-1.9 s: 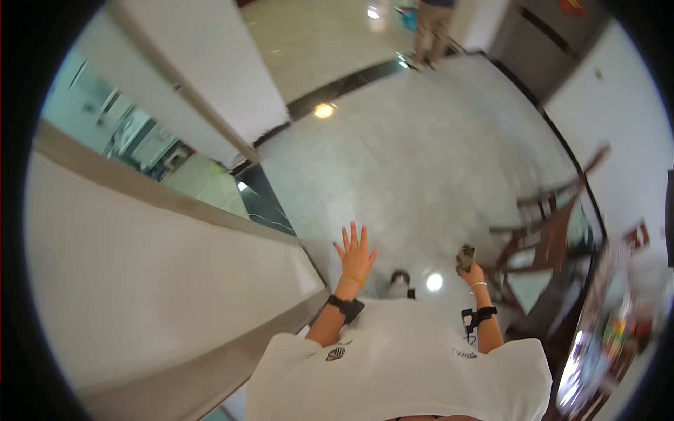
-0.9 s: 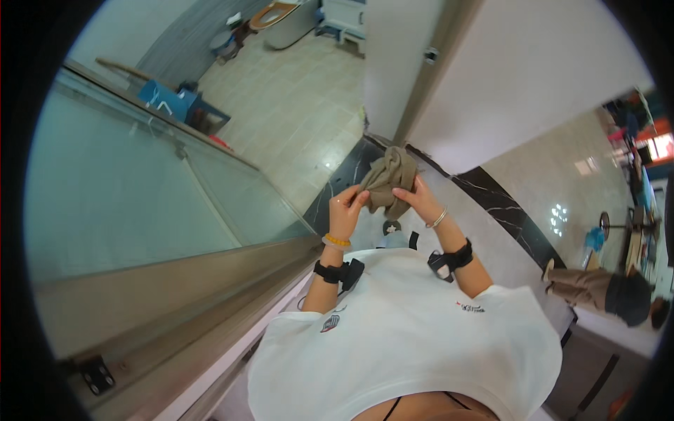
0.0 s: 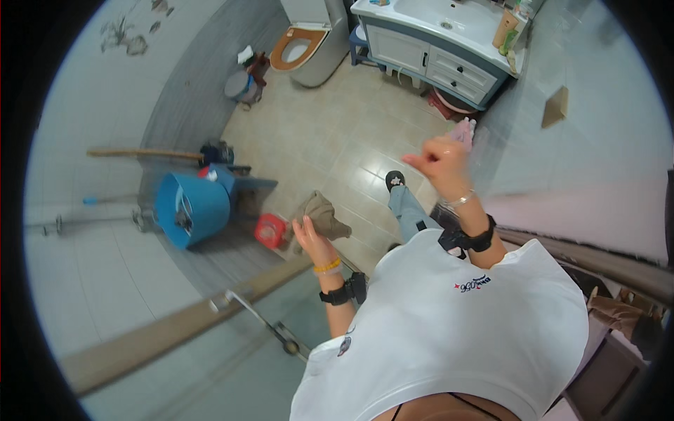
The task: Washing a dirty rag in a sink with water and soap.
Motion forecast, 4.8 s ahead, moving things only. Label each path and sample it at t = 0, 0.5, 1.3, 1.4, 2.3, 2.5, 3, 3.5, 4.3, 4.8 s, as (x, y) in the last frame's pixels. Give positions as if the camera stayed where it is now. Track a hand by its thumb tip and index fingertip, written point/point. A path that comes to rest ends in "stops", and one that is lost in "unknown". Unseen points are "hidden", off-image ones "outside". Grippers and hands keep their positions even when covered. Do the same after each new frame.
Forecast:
gray-brown rag: (320, 217) (335, 57) outside outside (445, 4) (452, 9) (444, 5) (451, 12) (445, 11) (440, 1)
left hand: (305, 218)/(303, 213) (315, 53)/(316, 55) outside outside outside outside outside/(445, 4) outside/(441, 3) (435, 3)/(439, 10) (438, 0)/(444, 7)
right hand: (402, 164)/(434, 166) (616, 147)/(592, 92) outside outside (454, 19)/(456, 10) (466, 22)/(467, 22) (440, 3)/(446, 0) (463, 18)/(467, 19) (454, 12)/(458, 9) outside

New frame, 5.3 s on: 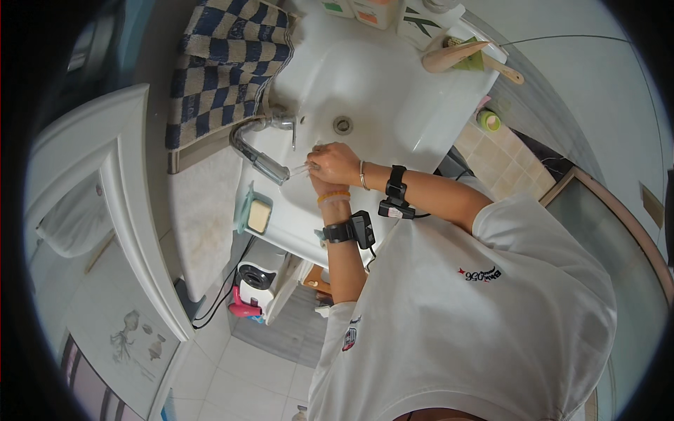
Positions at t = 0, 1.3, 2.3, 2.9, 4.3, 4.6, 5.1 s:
gray-brown rag: hidden (334, 173) (318, 152) (393, 81) (400, 46) (373, 75) (357, 150)
left hand: (334, 162)/(324, 157) (314, 180)/(319, 164) (324, 148)/(320, 129) (352, 87)/(374, 61) (354, 28)/(391, 13) (339, 58)/(362, 45) (332, 135)/(347, 133)
right hand: (310, 171)/(314, 163) (355, 167)/(346, 152) (393, 164)/(378, 158) (490, 19)/outside (459, 27)/outside (466, 22)/outside (378, 114)/(351, 111)

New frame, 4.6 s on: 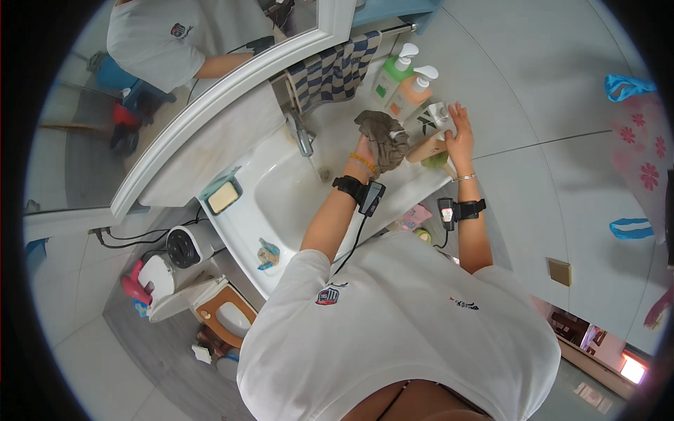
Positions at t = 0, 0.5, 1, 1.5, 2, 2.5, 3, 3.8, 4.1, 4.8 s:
gray-brown rag: (383, 139) (343, 182) (308, 218) (311, 208) (325, 206) (330, 202) (312, 211) (336, 213) (323, 206) (333, 221)
chrome faucet lever: (312, 137) (312, 137) (294, 147) (310, 142) stops
left hand: (372, 118)/(389, 118) (332, 163)/(344, 167) (293, 206)/(302, 206) (292, 198)/(308, 193) (295, 218)/(302, 211) (306, 212)/(313, 211) (302, 203)/(312, 201) (321, 204)/(326, 203) (303, 210)/(309, 207) (318, 207)/(325, 206)
right hand: (450, 131)/(449, 106) (382, 155)/(370, 144) (303, 155)/(296, 156) (331, 213)/(319, 200) (359, 190)/(354, 181) (347, 188)/(351, 183) (309, 208)/(318, 209) (327, 190)/(333, 194) (332, 192)/(333, 193) (314, 194)/(322, 200)

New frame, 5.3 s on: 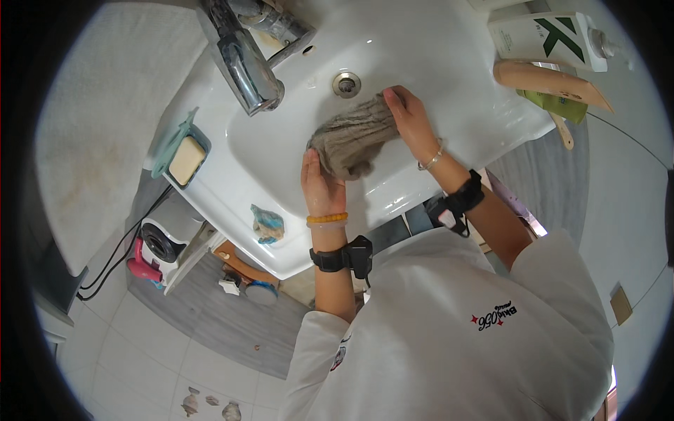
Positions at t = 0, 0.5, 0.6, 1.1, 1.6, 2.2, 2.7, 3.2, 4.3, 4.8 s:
gray-brown rag: (353, 137) (346, 145) (361, 169) (361, 120) (363, 125) (331, 158) (306, 171) (288, 169) (334, 147) (312, 156)
left hand: (311, 149)/(330, 138) (344, 151)/(339, 141) (341, 141)/(348, 134) (341, 152)/(354, 139) (315, 139)/(329, 131) (282, 149)/(304, 139) (269, 181)/(295, 153) (288, 172)/(307, 152) (284, 169)/(284, 154) (298, 137)/(317, 132)
right hand: (382, 93)/(384, 98) (310, 159)/(325, 157) (324, 126)/(337, 133) (324, 141)/(337, 146) (317, 141)/(330, 138) (365, 107)/(353, 97) (301, 220)/(296, 174) (287, 197)/(288, 179) (379, 130)/(377, 117) (289, 141)/(307, 139)

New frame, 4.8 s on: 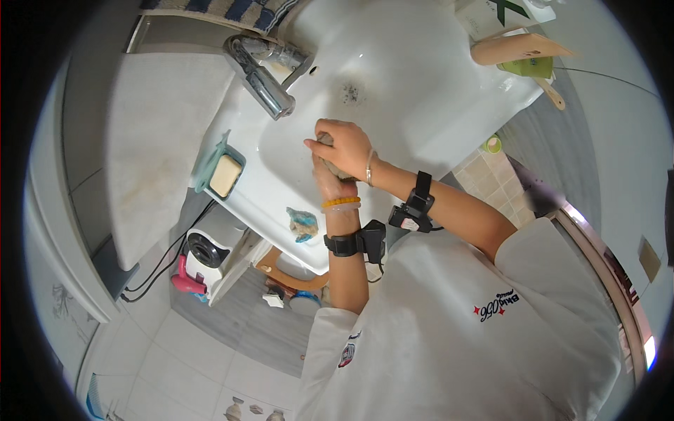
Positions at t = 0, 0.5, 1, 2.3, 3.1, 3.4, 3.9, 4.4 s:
gray-brown rag: (333, 158) (373, 144) (363, 140) (474, 4) outside (477, 3) (356, 96) (327, 192)
left hand: (319, 144)/(335, 137) (315, 147)/(339, 135) (341, 153)/(346, 138) (446, 4)/outside (458, 5)/outside (445, 4)/outside (339, 142)/(341, 89) (307, 214)/(306, 169)
right hand: (311, 146)/(325, 143) (394, 98)/(406, 90) (373, 190)/(366, 161) outside outside outside (359, 160)/(345, 96) (339, 191)/(327, 138)

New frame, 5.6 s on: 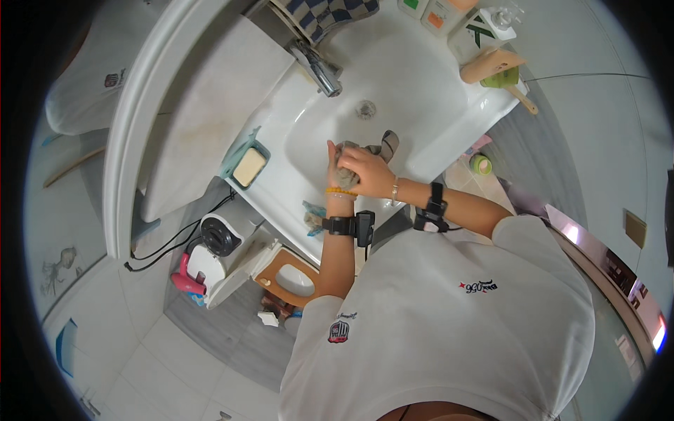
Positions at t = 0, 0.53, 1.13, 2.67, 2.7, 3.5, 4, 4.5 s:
gray-brown rag: (356, 163) (360, 152) (367, 141) (363, 145) (362, 145) (342, 154) (348, 165) (404, 104)
left hand: (332, 146)/(350, 141) (328, 149)/(347, 139) (343, 135)/(358, 124) (325, 140)/(347, 126) (328, 137)/(345, 127) (353, 133)/(347, 138) (321, 156)/(329, 160) (343, 148)/(368, 138)
right hand: (347, 171)/(342, 157) (353, 164)/(349, 149) (385, 121)/(365, 126) (367, 138)/(360, 121) (368, 136)/(361, 118) (319, 148)/(322, 153) (343, 155)/(343, 152) (385, 135)/(379, 124)

